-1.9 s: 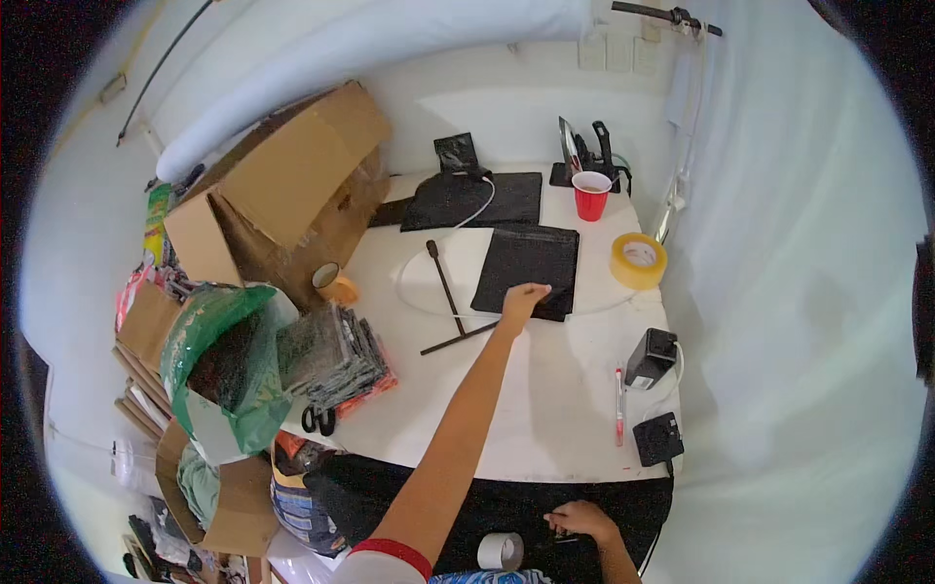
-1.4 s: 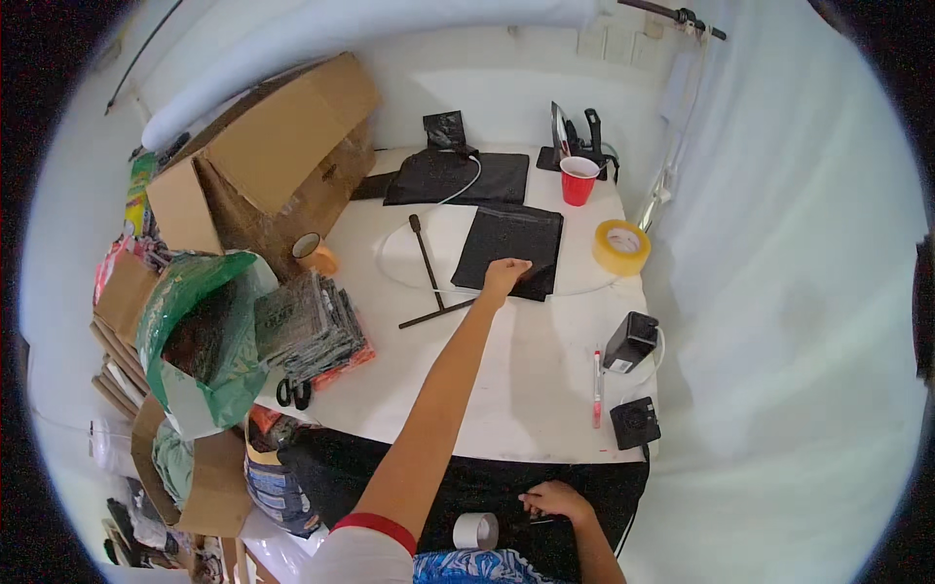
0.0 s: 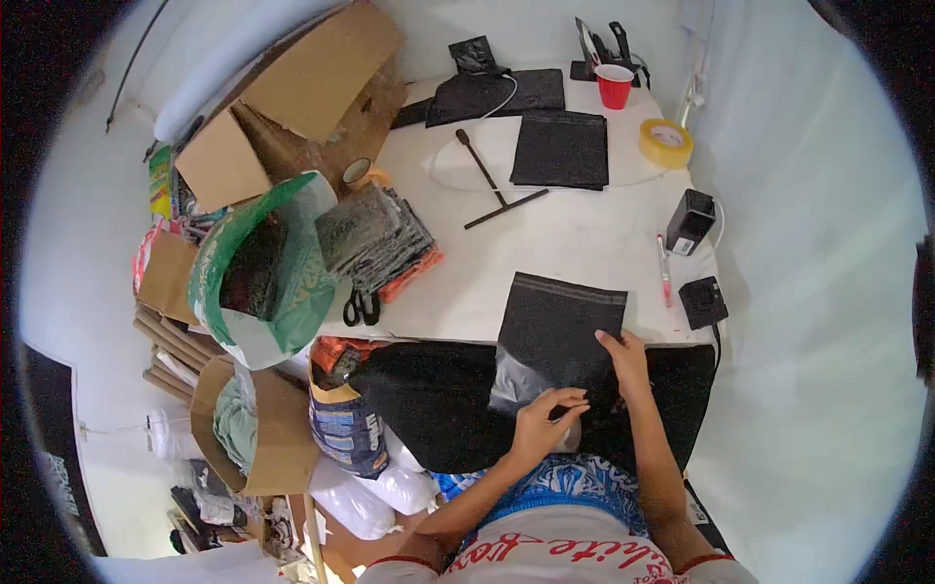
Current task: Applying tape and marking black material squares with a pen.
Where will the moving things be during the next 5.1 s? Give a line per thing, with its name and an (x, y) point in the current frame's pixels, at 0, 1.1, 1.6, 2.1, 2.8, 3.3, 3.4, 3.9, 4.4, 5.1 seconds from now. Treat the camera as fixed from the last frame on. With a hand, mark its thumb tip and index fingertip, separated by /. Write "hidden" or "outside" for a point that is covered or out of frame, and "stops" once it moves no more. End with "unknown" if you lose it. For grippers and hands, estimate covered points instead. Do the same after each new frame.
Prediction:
black plastic mailer bag: (555, 343) (608, 417) (574, 359) (535, 336) (557, 322) (571, 321) (572, 322) (574, 323) (583, 317) (572, 315)
left hand: (579, 409)/(578, 392) (619, 378)/(623, 371) (335, 374)/(339, 362) (265, 468)/(248, 471) (462, 295)/(464, 282) (487, 284)/(494, 282) (494, 285)/(500, 284) (485, 290)/(493, 288) (501, 291)/(507, 286) (507, 284)/(509, 283)
right hand: (600, 328)/(600, 333) (628, 405)/(628, 387) (644, 325)/(636, 315) (569, 273)/(565, 273) (598, 284)/(604, 285) (615, 276)/(617, 276) (614, 274)/(618, 274) (616, 277)/(618, 277) (626, 276)/(624, 275) (619, 273)/(617, 267)

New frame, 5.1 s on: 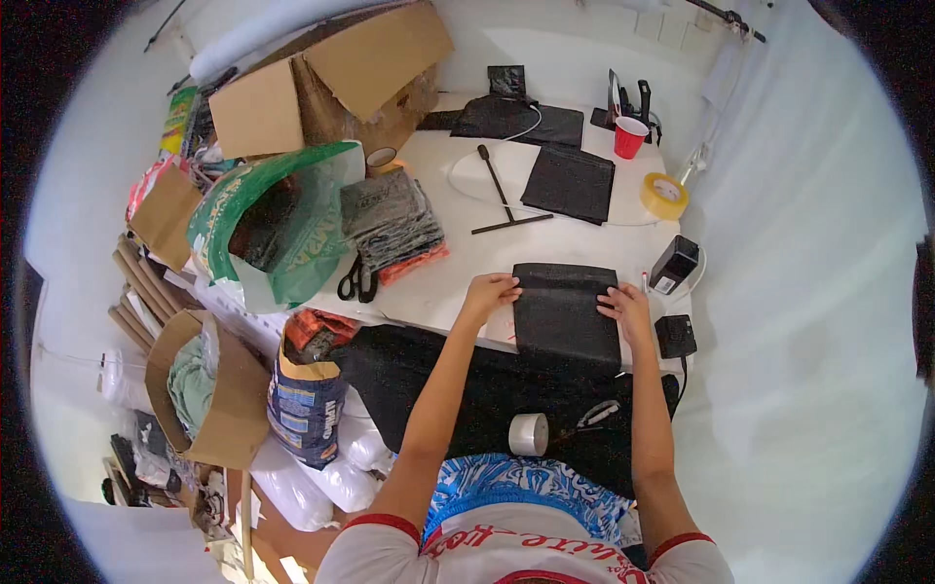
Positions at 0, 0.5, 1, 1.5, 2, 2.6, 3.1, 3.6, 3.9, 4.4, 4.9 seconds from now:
black plastic mailer bag: (565, 317) (550, 308) (552, 308) (554, 316) (555, 319) (552, 318) (551, 313) (558, 315) (556, 317) (542, 338) (527, 329)
left hand: (514, 279)/(516, 279) (506, 263)/(506, 265) (510, 249)/(510, 256) (510, 265)/(514, 268) (510, 285)/(515, 282) (506, 289)/(511, 287) (507, 293)/(511, 288) (531, 273)/(544, 271) (502, 274)/(525, 269) (536, 334)/(538, 311) (544, 323)/(544, 294)
right hand: (612, 289)/(610, 284) (604, 276)/(602, 276) (605, 269)/(603, 269) (608, 285)/(610, 286) (609, 300)/(609, 296) (606, 302)/(605, 298) (612, 308)/(602, 301) (579, 289)/(579, 275) (610, 296)/(611, 285) (600, 337)/(593, 324) (559, 348)/(544, 344)

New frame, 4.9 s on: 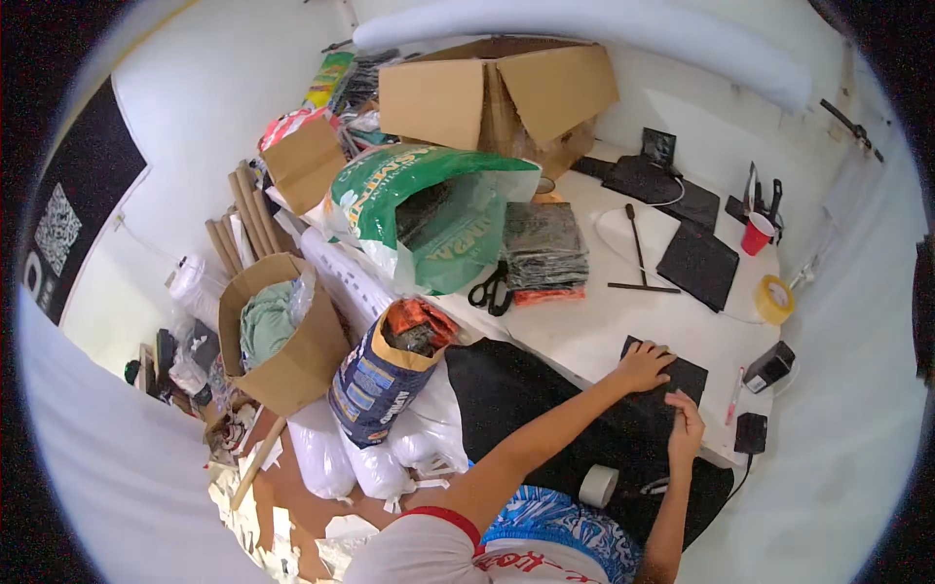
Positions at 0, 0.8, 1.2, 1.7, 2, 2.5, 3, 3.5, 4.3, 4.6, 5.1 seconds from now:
black plastic mailer bag: (656, 384) (674, 346) (673, 338) (688, 337) (703, 345) (700, 344) (701, 351) (705, 352) (702, 342) (691, 338) (673, 334)
left hand: (668, 383)/(674, 357) (648, 333)/(639, 315) (681, 371)/(683, 342) (703, 391)/(711, 364) (708, 397)/(720, 375) (705, 391)/(715, 370) (697, 393)/(703, 388) (690, 384)/(691, 383) (699, 380)/(694, 375) (696, 363)/(690, 366) (647, 308)/(649, 310)
right hand: (682, 408)/(672, 401) (724, 397)/(722, 392) (716, 389)/(714, 382) (717, 373)/(721, 374) (724, 380)/(719, 386) (729, 384)/(724, 384) (730, 383)/(726, 384) (729, 385)/(727, 385) (717, 375)/(721, 372) (710, 373)/(715, 363) (706, 364)/(714, 353)

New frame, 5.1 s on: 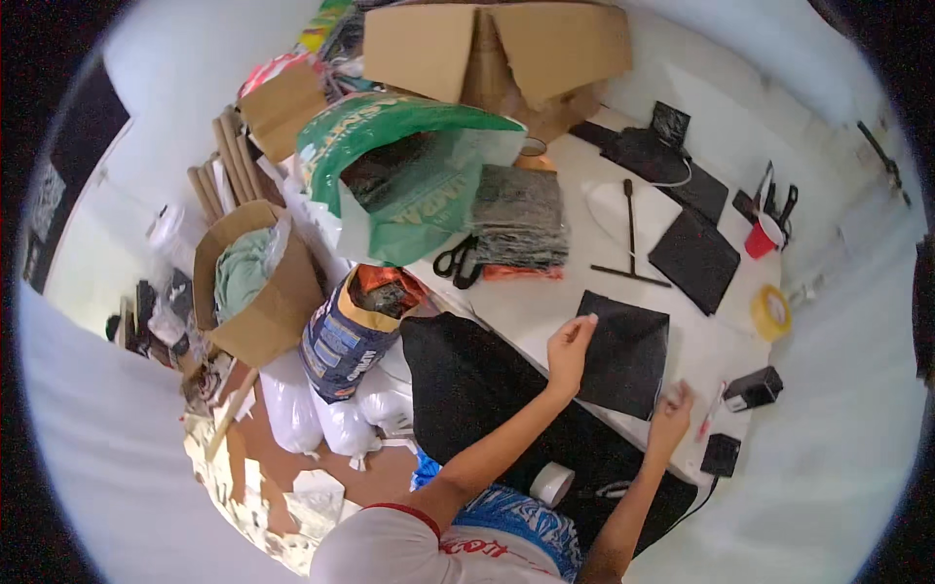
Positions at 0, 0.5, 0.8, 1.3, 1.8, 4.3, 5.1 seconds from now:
black plastic mailer bag: (621, 355) (589, 330) (579, 331) (609, 334) (626, 347) (662, 383) (687, 390)
gray item in clear plastic packet: (519, 196) (530, 196) (567, 201) (690, 346) hidden (630, 418) (650, 426)
left hand: (592, 319)/(596, 321) (616, 365)/(618, 357) (616, 364)/(616, 359) (617, 329)/(616, 332) (664, 387)/(663, 373) unknown
right hand: (661, 392)/(674, 380) (561, 192)/(577, 199) (600, 200)/(594, 203) (707, 374)/(714, 350) (654, 377)/(646, 370) (690, 427)/(688, 416) (676, 428)/(680, 427)

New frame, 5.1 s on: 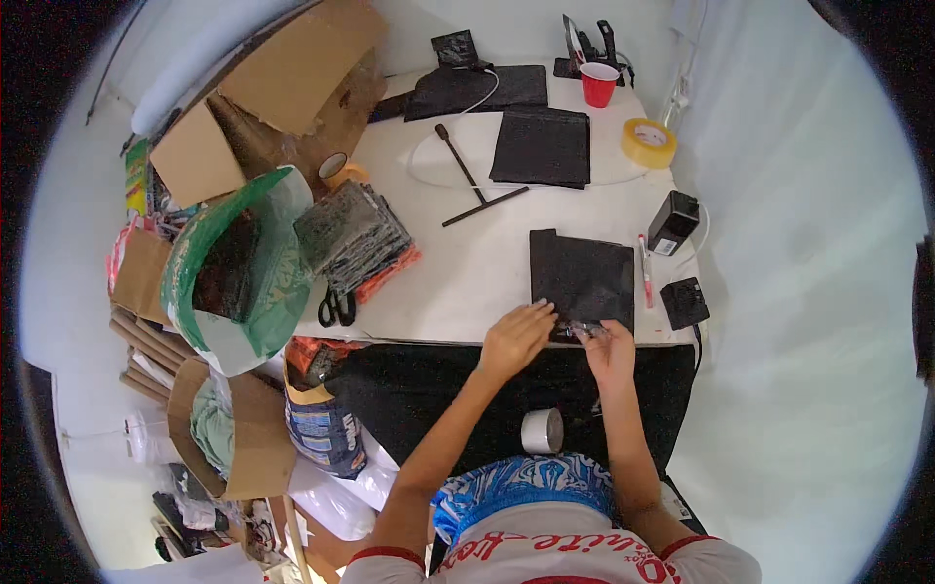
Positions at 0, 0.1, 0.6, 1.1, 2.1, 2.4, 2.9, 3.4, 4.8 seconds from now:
black plastic mailer bag: (581, 282) (572, 285) (553, 321) (591, 354) (580, 446) (573, 449) (562, 466) (556, 460) (406, 491)
left hand: (546, 326)/(550, 316) (548, 338)/(551, 330) (482, 337)/(479, 318) (495, 340)/(521, 320) (451, 507)/(469, 449) (438, 507)/(461, 463) (433, 517)/(453, 482) (431, 537)/(447, 506) (315, 523)/(315, 472)
right hand: (600, 320)/(604, 317) (595, 321)/(593, 311) (589, 326)/(573, 313) (629, 367)/(602, 347) (533, 454)/(551, 407) (529, 460)/(547, 411) (520, 477)/(530, 427) (515, 465)/(524, 422) (671, 505)/(670, 480)

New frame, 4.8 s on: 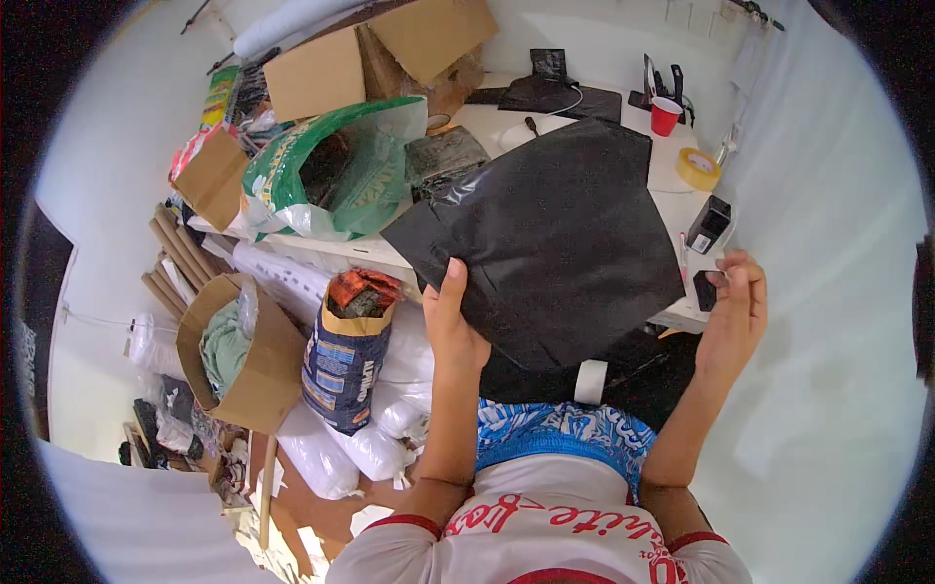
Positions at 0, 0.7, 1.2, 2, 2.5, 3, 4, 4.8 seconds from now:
black plastic mailer bag: (548, 241) (545, 245) (560, 240) (588, 251) (594, 260) (598, 265) (595, 280) (603, 270)
left hand: (452, 262)/(461, 234) (427, 265)/(465, 229) (452, 259)/(490, 225) (512, 247)/(532, 239) (524, 243)/(537, 239) (531, 250)/(539, 244) (554, 263)/(558, 259) (570, 241)/(582, 237)
right hand: (724, 276)/(719, 274) (658, 378)/(699, 298) (619, 328)/(617, 271) (647, 243)/(634, 238) (661, 249)/(650, 244) (679, 240)/(681, 213) (628, 272)/(630, 258) (642, 257)/(631, 247)

